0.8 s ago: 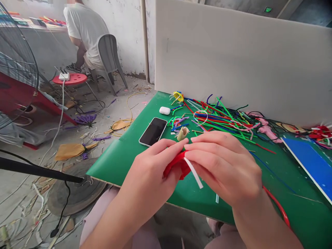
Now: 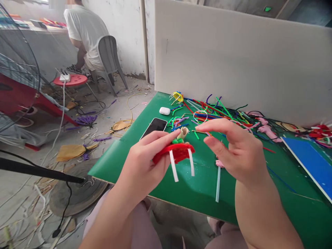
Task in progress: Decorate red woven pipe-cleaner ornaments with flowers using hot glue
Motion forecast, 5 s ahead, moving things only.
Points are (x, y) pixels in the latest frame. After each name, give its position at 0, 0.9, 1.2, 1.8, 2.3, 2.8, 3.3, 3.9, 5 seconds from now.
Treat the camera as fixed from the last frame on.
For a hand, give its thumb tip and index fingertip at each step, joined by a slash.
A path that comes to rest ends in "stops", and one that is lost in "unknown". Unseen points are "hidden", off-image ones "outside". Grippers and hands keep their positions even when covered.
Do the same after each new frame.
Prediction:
red woven pipe-cleaner ornament with flowers: (176, 151) (193, 160) (210, 160) (224, 151) (222, 153) (220, 154) (220, 154) (219, 153) (223, 152)
left hand: (167, 151)/(183, 132) (190, 157)/(209, 151) (206, 164)/(207, 133) (216, 163)/(215, 160) (220, 163)/(217, 163) (219, 163)/(216, 164) (219, 163)/(213, 162) (218, 162)/(213, 164) (219, 162)/(216, 163)
right hand: (205, 140)/(201, 131) (202, 151)/(197, 161) (225, 161)/(219, 163) (235, 158)/(230, 160) (231, 159)/(228, 160) (230, 160)/(227, 164) (229, 161)/(226, 163) (227, 160)/(224, 164) (231, 159)/(229, 162)

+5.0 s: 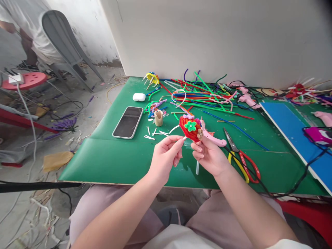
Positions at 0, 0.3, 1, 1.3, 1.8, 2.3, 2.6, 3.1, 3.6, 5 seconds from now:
red woven pipe-cleaner ornament with flowers: (191, 129) (198, 125) (198, 127) (196, 129) (194, 132) (179, 148) (182, 145) (189, 152) (190, 159) (183, 211)
scissors with red and yellow handles: (238, 155) (238, 155) (238, 155) (238, 155) (238, 155) (238, 155) (238, 155) (239, 154) (272, 141) (257, 181)
left hand: (184, 139)/(184, 141) (187, 142)/(188, 144) (189, 143)/(188, 147) (194, 148)/(191, 151) (166, 137)/(164, 119) (177, 146)/(182, 135) (187, 143)/(186, 138) (194, 150)/(191, 144) (193, 155)/(192, 150) (189, 204)/(191, 204)
right hand: (199, 134)/(200, 137) (207, 131)/(207, 136) (208, 132)/(207, 137) (205, 132)/(205, 137) (205, 133)/(207, 138) (194, 141)/(192, 157) (243, 146)/(243, 150) (238, 162)/(248, 164) (257, 151)/(276, 142) (264, 174)/(268, 168)

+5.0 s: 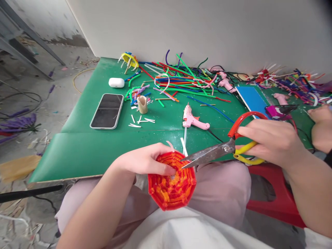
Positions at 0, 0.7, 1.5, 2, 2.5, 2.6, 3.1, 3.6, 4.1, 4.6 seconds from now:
red woven pipe-cleaner ornament with flowers: (172, 181) (172, 181) (173, 146) (173, 149) (172, 148) (172, 147) (172, 148) (173, 150) (172, 146) (186, 131)
scissors with red and yellow handles: (230, 147) (231, 148) (227, 124) stops
left hand: (177, 173)/(179, 174) (177, 174)/(178, 175) (173, 142)/(175, 142) (169, 144)/(172, 144) (168, 142)/(174, 137) (168, 142)/(173, 140) (168, 143)/(169, 146) (169, 144)/(167, 151) (169, 141)/(172, 143) (181, 126)/(181, 129)
right hand: (235, 142)/(238, 136) (236, 139)/(238, 139) (228, 130)/(232, 125) (182, 136)/(180, 136) (184, 133)/(182, 136) (185, 133)/(182, 136) (183, 134)/(180, 137) (183, 135)/(180, 138) (182, 131)/(180, 134) (198, 114)/(197, 116)

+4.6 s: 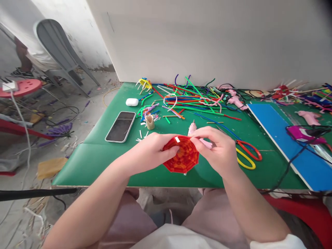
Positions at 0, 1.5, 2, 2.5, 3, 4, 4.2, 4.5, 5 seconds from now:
red woven pipe-cleaner ornament with flowers: (181, 154) (181, 163) (172, 145) (172, 154) (182, 132) (176, 134) stops
left hand: (177, 149)/(179, 151) (177, 158)/(187, 147) (164, 147)/(171, 132) (166, 154)/(174, 140) (153, 141)/(151, 123) (174, 145)/(174, 147) (173, 144)/(174, 144) (174, 145)/(175, 142) (174, 145)/(174, 145)
right hand: (194, 139)/(191, 141) (192, 151)/(189, 153) (208, 144)/(197, 133) (181, 144)/(183, 160) (193, 136)/(195, 143) (187, 141)/(190, 149) (187, 141)/(192, 148) stops

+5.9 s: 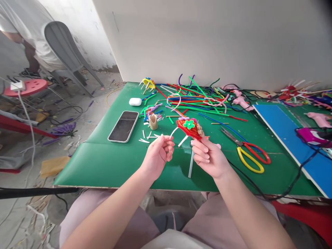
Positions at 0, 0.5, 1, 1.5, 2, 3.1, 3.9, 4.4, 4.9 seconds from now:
red woven pipe-cleaner ornament with flowers: (190, 128) (183, 132) (179, 136) (184, 132) (188, 128) (185, 131) (182, 133) stops
left hand: (166, 135)/(172, 139) (172, 139)/(171, 142) (173, 141)/(173, 144) (173, 141)/(174, 142) (178, 146)/(177, 148) (179, 146)/(178, 149) unknown
right hand: (200, 136)/(206, 145) (195, 141)/(200, 149) (190, 144)/(195, 153) (194, 140)/(199, 147) (198, 138)/(203, 147) (195, 140)/(199, 146) (192, 141)/(197, 151) (190, 142)/(193, 150) (192, 141)/(197, 151)

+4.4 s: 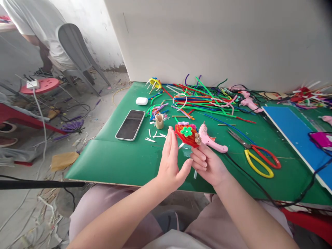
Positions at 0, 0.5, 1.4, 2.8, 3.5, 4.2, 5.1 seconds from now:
red woven pipe-cleaner ornament with flowers: (187, 134) (189, 133) (191, 132) (191, 134) (184, 143) (182, 142) (175, 139)
pink hot glue gun: (207, 139) (207, 139) (207, 139) (207, 139) (207, 139) (207, 139) (227, 153)
left hand: (189, 159)/(175, 132) (189, 160)/(178, 134) (169, 140)/(177, 132) (172, 140)/(172, 133) (171, 144)/(174, 141) (174, 141)/(170, 144) (164, 138)/(158, 143)
right hand: (198, 142)/(201, 151) (200, 141)/(205, 152) (202, 140)/(206, 149) (204, 139)/(207, 147) (196, 145)/(203, 158) (211, 147)/(212, 135) (216, 157)/(223, 148)

